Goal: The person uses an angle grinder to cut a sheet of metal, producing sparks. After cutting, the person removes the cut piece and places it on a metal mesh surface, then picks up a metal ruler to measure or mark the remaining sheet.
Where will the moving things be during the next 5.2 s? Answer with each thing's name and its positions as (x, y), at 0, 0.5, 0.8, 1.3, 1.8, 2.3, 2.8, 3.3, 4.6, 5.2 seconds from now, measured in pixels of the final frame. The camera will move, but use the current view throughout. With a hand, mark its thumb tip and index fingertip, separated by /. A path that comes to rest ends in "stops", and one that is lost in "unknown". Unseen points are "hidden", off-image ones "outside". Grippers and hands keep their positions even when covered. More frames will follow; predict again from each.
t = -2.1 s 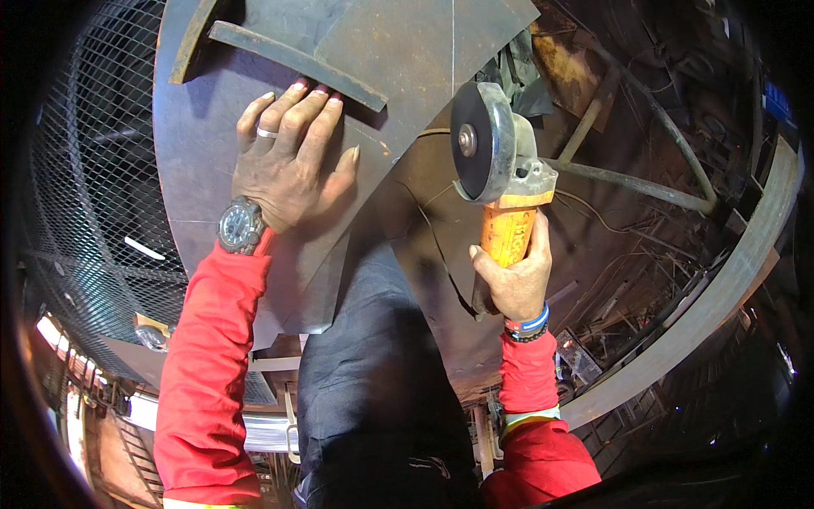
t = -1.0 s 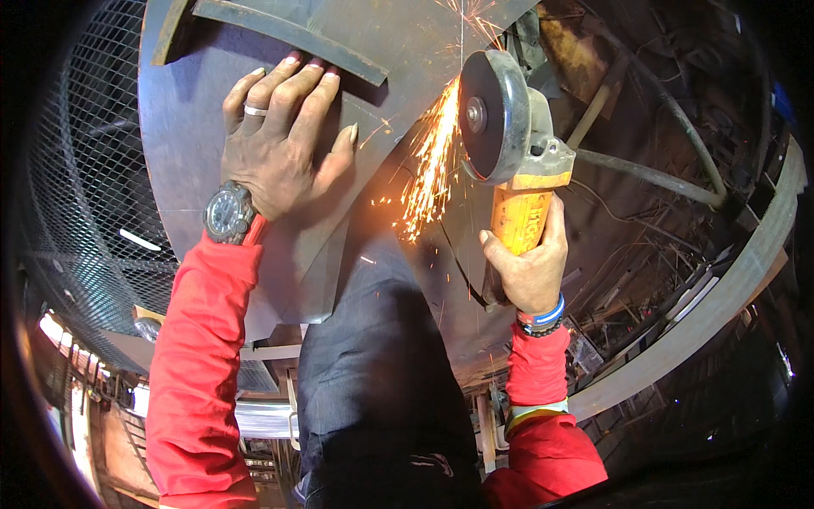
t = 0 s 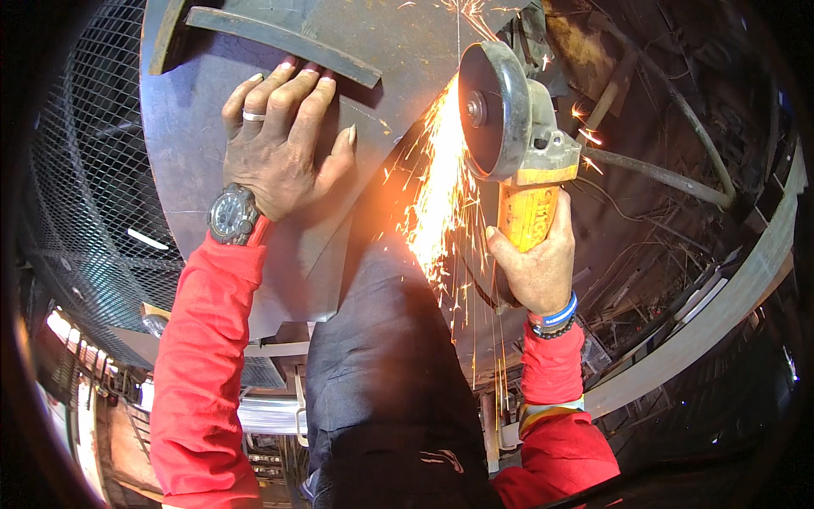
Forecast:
yellow angle grinder: (528, 160) (526, 156) (531, 153) (531, 153) (538, 144) (544, 128) (549, 113) (548, 133) (547, 122) (540, 144)
right hand: (495, 226)/(533, 195) (495, 220)/(534, 189) (498, 220)/(536, 187) (498, 220)/(536, 188) (503, 214)/(541, 183) (508, 201)/(545, 169) (510, 190)/(549, 157) (511, 208)/(549, 169) (508, 193)/(542, 155) (503, 208)/(538, 172)

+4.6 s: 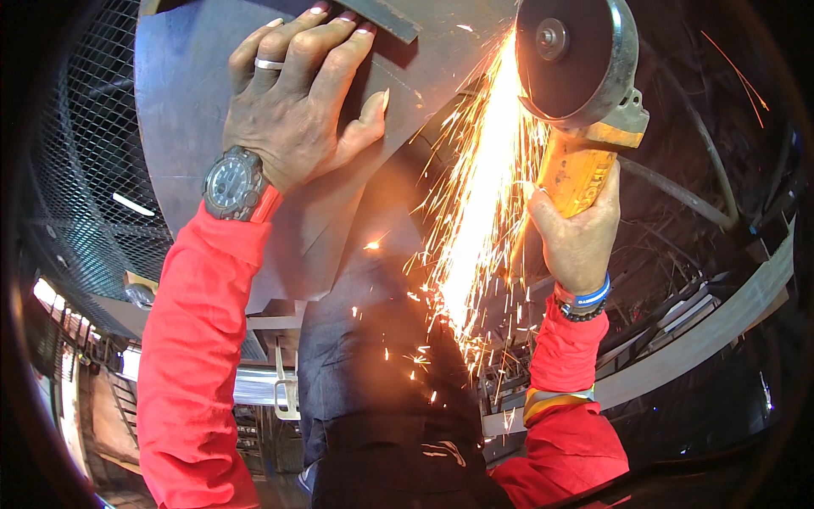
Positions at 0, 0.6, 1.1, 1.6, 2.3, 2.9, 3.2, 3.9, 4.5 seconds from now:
yellow angle grinder: (586, 120) (574, 140) (570, 145) (569, 145) (573, 138) stops
left hand: (365, 92)/(367, 31) (363, 87)/(363, 28) (361, 88)/(361, 28) (363, 87)/(366, 26) (367, 89)/(368, 29) (375, 93)/(376, 31) stops
right hand: (537, 186)/(575, 152) (527, 200)/(567, 168) (521, 205)/(564, 168) (524, 202)/(566, 170) (522, 195)/(568, 162) (531, 184)/(576, 155) stops

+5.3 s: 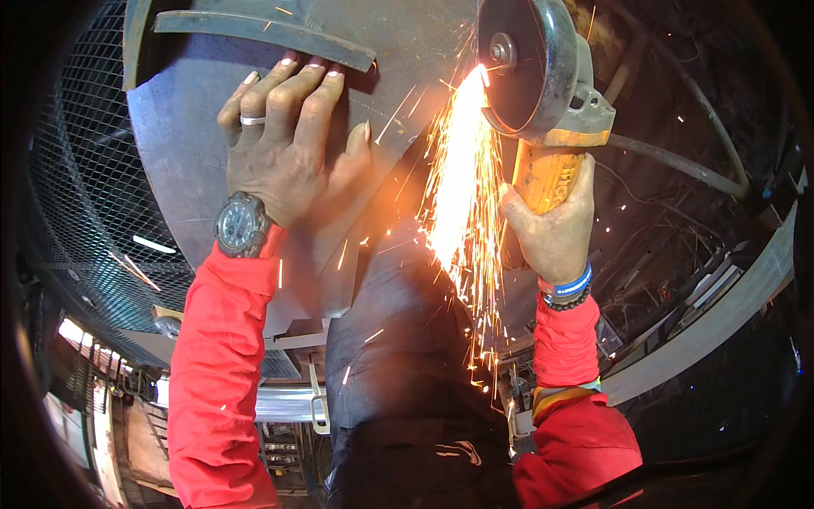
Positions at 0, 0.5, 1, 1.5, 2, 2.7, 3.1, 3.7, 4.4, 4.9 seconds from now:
yellow angle grinder: (553, 123) (555, 120) (551, 123) (553, 115) (552, 114) (551, 113) (550, 108) (552, 106) (549, 106) (553, 91)
right hand: (510, 183)/(555, 144) (509, 180)/(555, 142) (510, 183)/(557, 141) (510, 175)/(555, 136) (509, 175)/(552, 139) (508, 176)/(550, 137) (508, 168)/(554, 133) (510, 166)/(558, 135) (508, 167)/(553, 136) (507, 153)/(555, 124)

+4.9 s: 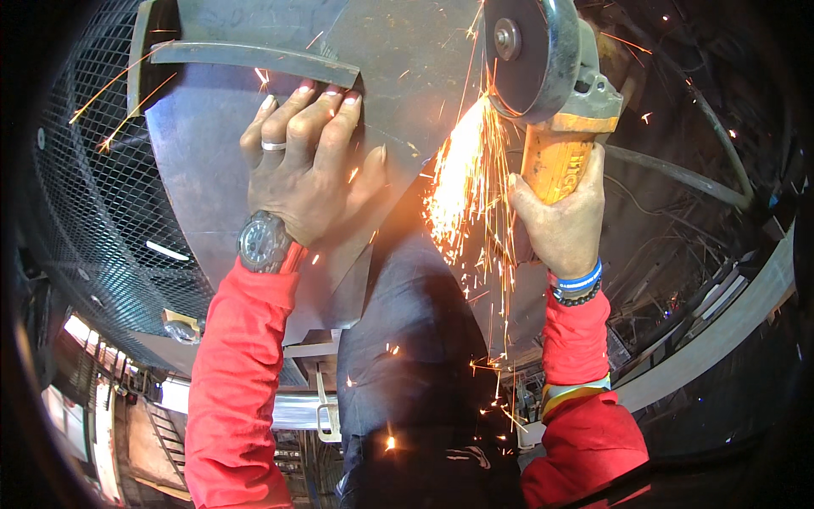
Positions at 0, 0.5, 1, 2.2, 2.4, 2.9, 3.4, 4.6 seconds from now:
yellow angle grinder: (560, 111) (554, 110) (553, 109) (561, 100) (560, 98) (561, 99) (557, 100) (561, 79)
right hand: (516, 172)/(562, 143) (514, 172)/(561, 135) (514, 170)/(561, 138) (517, 163)/(570, 119) (517, 162)/(570, 118) (518, 161)/(569, 122) (517, 161)/(564, 121) (523, 145)/(568, 120)

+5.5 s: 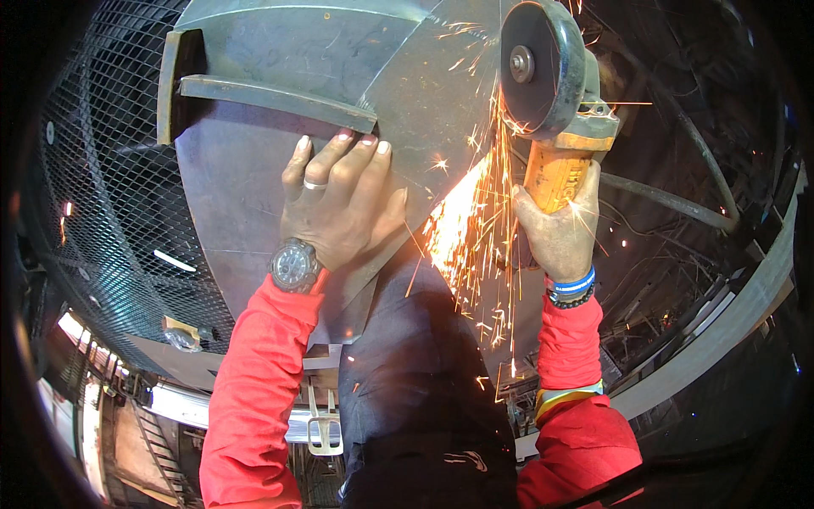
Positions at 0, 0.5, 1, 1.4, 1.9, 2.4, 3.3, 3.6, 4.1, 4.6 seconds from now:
yellow angle grinder: (562, 127) (559, 131) (561, 120) (562, 119) (561, 117) (564, 105) (562, 106) (569, 90) stops
right hand: (521, 185)/(565, 162) (518, 189)/(560, 161) (522, 180)/(565, 162) (522, 178)/(566, 160) (523, 177)/(565, 159) (525, 169)/(568, 149) (527, 168)/(569, 152) (529, 158)/(572, 141) stops

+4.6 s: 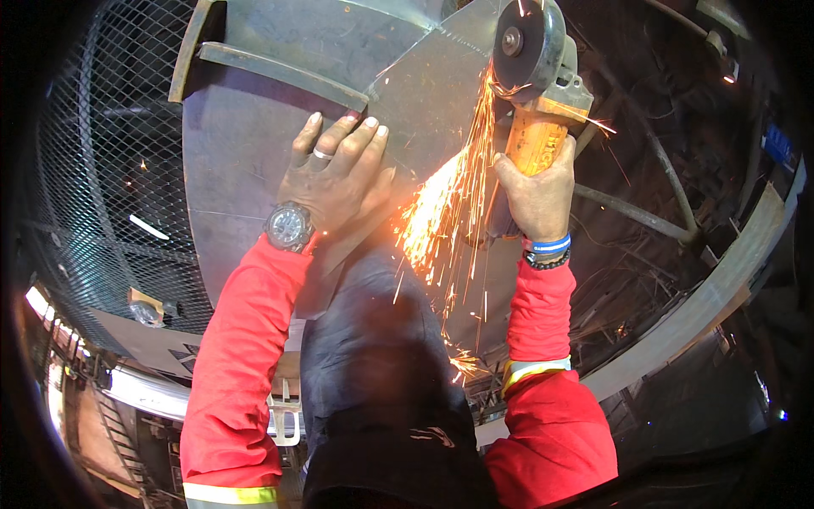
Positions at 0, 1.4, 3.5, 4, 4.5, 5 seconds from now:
yellow angle grinder: (542, 97) (542, 94) (547, 80) (545, 81) (558, 69) (553, 81)
left hand: (381, 171)/(383, 131) (386, 173)/(388, 133) (389, 176)/(390, 136) (391, 176)/(391, 138) (396, 179)/(395, 140) (398, 180)/(398, 141)
right hand: (502, 151)/(540, 141) (504, 150)/(541, 139) (509, 138)/(548, 128) (508, 139)/(547, 128) (516, 125)/(554, 114) (514, 137)/(553, 125)

